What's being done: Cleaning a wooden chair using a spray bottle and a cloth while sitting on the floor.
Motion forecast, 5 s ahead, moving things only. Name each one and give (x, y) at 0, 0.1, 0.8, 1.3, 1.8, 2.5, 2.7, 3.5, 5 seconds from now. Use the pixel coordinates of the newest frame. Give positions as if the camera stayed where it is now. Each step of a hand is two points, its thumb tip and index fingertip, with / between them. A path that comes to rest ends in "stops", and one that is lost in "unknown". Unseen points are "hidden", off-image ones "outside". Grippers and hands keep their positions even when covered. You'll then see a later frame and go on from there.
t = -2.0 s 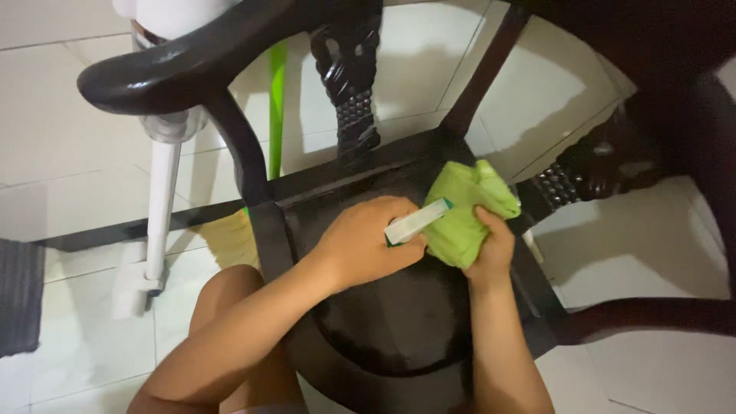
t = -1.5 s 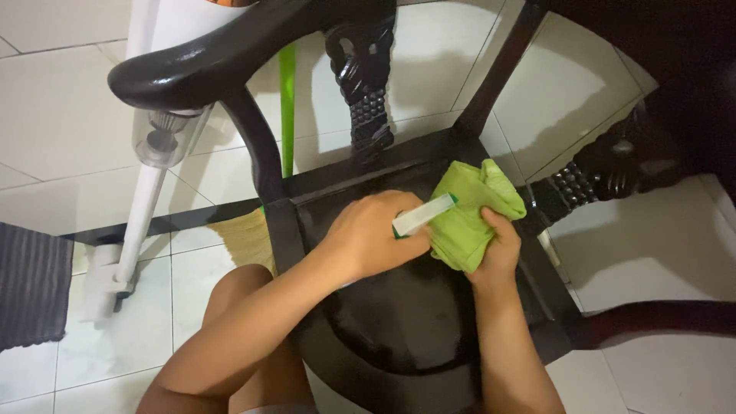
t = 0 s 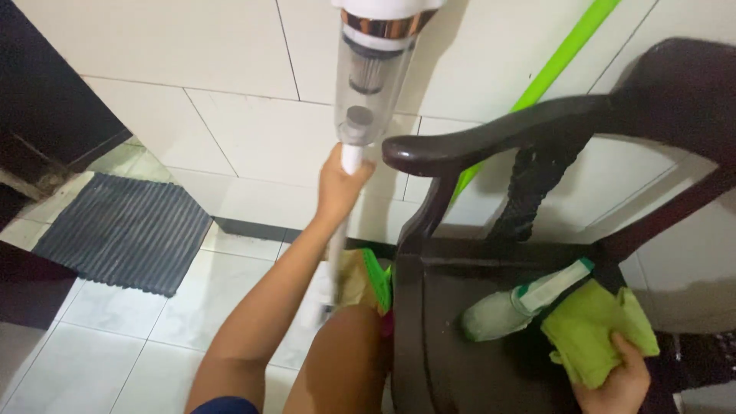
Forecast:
clear spray bottle with green nozzle: (515, 305) (515, 305) (515, 305) (515, 305) (515, 305) (510, 314) (489, 309) (452, 267) (452, 267)
green cleaning cloth: (596, 331) (595, 332) (592, 332) (600, 336) (620, 213) (528, 243) (530, 243) (567, 169) (542, 193)
white stick vacuum cleaner: (359, 136) (369, 129) (441, 130) (457, 120) stops
left hand: (368, 169)/(361, 150) (386, 168)/(377, 132) (427, 187)/(421, 171) (420, 256)/(414, 233) (435, 229)/(418, 208) (501, 343)/(507, 301) (466, 340)/(475, 308) (426, 212)/(425, 188) (422, 212)/(430, 199)
right hand: (615, 340)/(613, 312) (612, 342)/(610, 312) (613, 341)/(610, 309) (624, 347)/(612, 322) (615, 223)/(651, 191) (525, 266)/(521, 236) (519, 267)/(523, 235) (556, 183)/(578, 155) (543, 208)/(537, 182)

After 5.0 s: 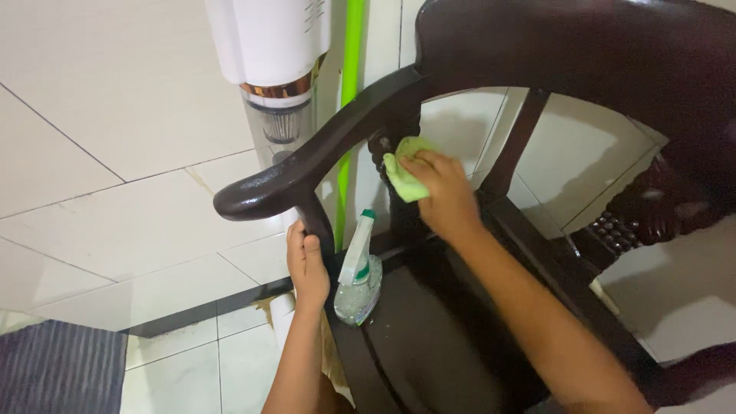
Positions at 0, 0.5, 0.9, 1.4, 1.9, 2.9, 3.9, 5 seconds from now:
green cleaning cloth: (408, 168) (427, 220) (433, 210) (432, 213) (433, 214) (433, 215) (419, 147) (429, 225)
right hand: (415, 181)/(400, 160) (430, 231)/(415, 220) (436, 226)/(432, 211) (433, 224)/(424, 212) (435, 225)/(427, 217) (434, 228)/(424, 214) (431, 154)/(416, 134) (440, 239)/(430, 224)

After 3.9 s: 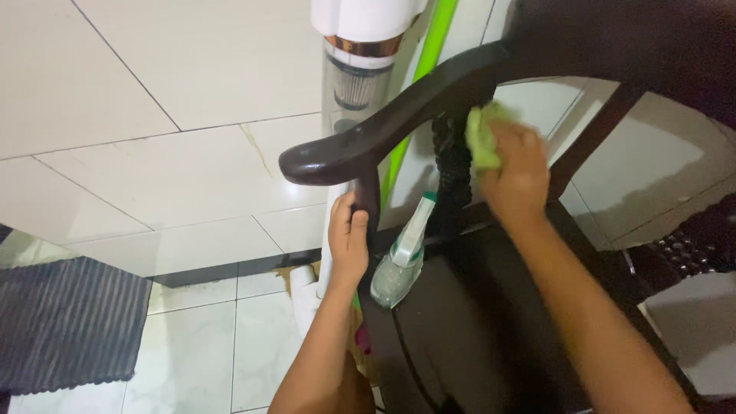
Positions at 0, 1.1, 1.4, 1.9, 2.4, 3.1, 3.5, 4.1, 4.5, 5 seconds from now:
clear spray bottle with green nozzle: (401, 260) (401, 260) (401, 260) (401, 260) (401, 260) (401, 260) (401, 260) (401, 260) (434, 268) (448, 294)
green cleaning cloth: (486, 136) (471, 220) (437, 238) (473, 210) (469, 253) (454, 225) (502, 245) (504, 268) (503, 280) (543, 269)
left hand: (361, 211)/(363, 192) (357, 208)/(365, 193) (357, 208)/(363, 192) (358, 208)/(364, 193) (356, 209)/(362, 194) (356, 211)/(361, 193) (357, 209)/(362, 193) (377, 261)/(372, 199) (461, 294)/(453, 238) (501, 329)/(501, 284)
right hand: (497, 145)/(487, 121) (481, 237)/(473, 219) (453, 249)/(436, 232) (481, 225)/(478, 206) (470, 269)/(460, 247) (465, 240)/(447, 218) (504, 266)/(488, 240) (514, 283)/(502, 249) (517, 276)/(508, 257) (561, 270)/(549, 249)

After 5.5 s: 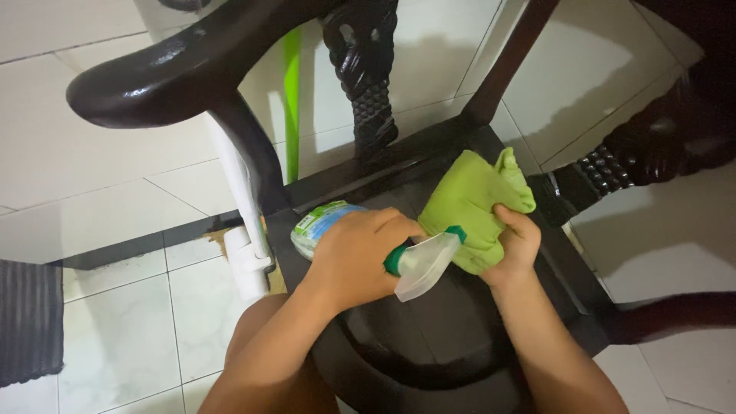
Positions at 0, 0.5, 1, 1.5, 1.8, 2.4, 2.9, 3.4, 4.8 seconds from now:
clear spray bottle with green nozzle: (370, 244) (368, 233) (350, 201) (384, 189) (378, 176) stops
green cleaning cloth: (477, 208) (477, 208) (465, 212) (476, 202) (479, 195) (515, 181) (566, 13) (486, 101) (509, 106)
left hand: (416, 272)/(417, 233) (410, 242)/(407, 201) (372, 199)/(351, 161) (397, 182)/(386, 148) (390, 167)/(375, 130) (465, 182)/(463, 173) (464, 176)/(469, 175) (465, 184)/(468, 181) (463, 187)/(469, 188)
right hand: (498, 210)/(486, 187) (496, 207)/(480, 186) (486, 209)/(476, 189) (497, 199)/(485, 181) (500, 188)/(486, 175) (535, 180)/(523, 167) (538, 43)/outside (494, 124)/(489, 89) (510, 121)/(525, 88)

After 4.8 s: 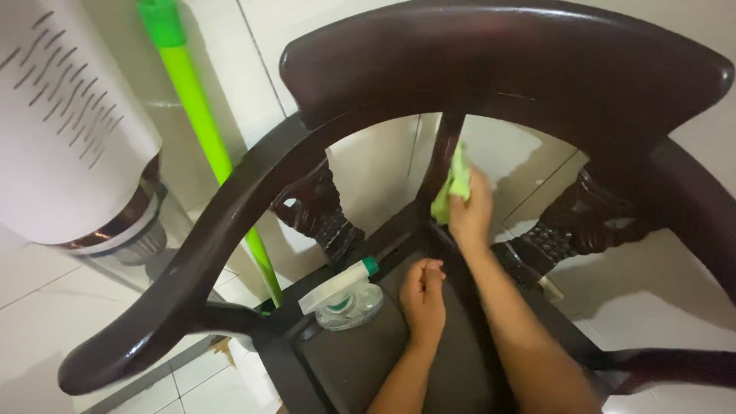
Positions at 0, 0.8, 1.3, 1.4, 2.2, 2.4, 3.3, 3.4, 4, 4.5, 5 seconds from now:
green cleaning cloth: (453, 184) (450, 196) (451, 196) (451, 195) (437, 212) (434, 212) (435, 212) (435, 210) (435, 212) (435, 212) (448, 151)
right hand: (458, 196)/(462, 167) (456, 212)/(462, 181) (458, 210)/(462, 178) (458, 210)/(462, 178) (436, 226)/(436, 214) (436, 228)/(439, 212) (440, 224)/(442, 214) (436, 226)/(443, 213) (437, 225)/(439, 212) (437, 227)/(439, 207) (441, 167)/(432, 145)

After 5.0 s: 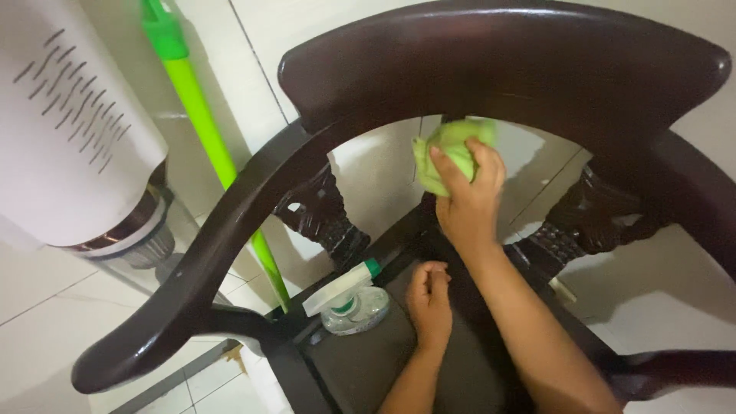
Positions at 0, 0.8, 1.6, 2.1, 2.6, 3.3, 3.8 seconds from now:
green cleaning cloth: (450, 155) (450, 151) (429, 200) (430, 217) (433, 212) (432, 221) (450, 211)
right hand: (444, 172)/(433, 150) (446, 153)/(437, 137) (441, 203)/(435, 187) (442, 218)/(436, 207) (442, 223)/(429, 213) (427, 241)/(415, 219) (458, 214)/(465, 198)

